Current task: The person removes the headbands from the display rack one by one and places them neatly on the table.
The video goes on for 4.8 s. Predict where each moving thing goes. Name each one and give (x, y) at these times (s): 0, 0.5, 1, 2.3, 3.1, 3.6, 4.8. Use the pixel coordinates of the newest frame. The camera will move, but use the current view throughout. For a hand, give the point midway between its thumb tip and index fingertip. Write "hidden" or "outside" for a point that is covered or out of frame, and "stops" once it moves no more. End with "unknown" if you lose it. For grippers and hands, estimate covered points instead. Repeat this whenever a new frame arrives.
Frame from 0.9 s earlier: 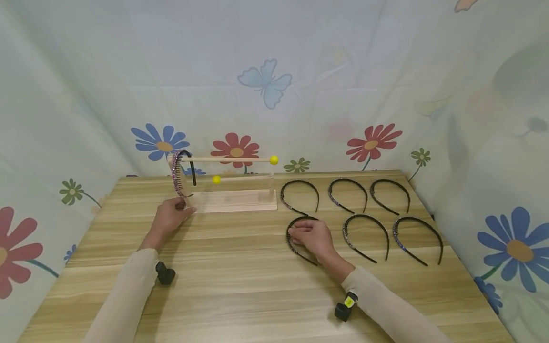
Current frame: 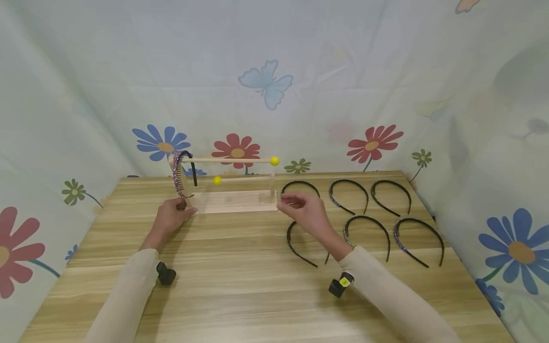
black headband with pink-purple rhinestones: (180, 171) (180, 171) (180, 171) (180, 169) (182, 166) (184, 154) (218, 144)
right hand: (274, 201) (240, 186) (205, 179) (173, 184) (177, 180) (180, 168) (212, 158)

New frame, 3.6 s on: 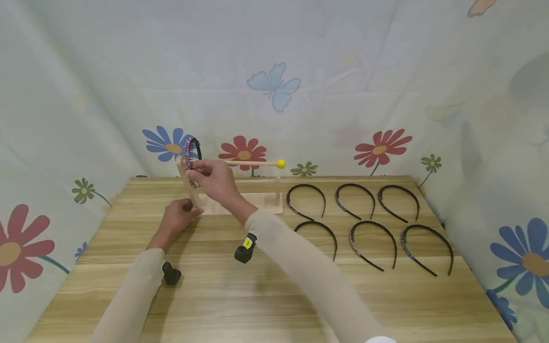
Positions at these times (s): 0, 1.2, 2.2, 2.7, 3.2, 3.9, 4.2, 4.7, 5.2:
black headband with pink-purple rhinestones: (191, 155) (225, 146) (276, 144) (291, 152) (288, 169) (271, 197) (267, 206) (260, 221) (258, 227)
right hand: (187, 169) (219, 159) (267, 155) (280, 163) (278, 177) (260, 202) (255, 210) (247, 219) (244, 222)

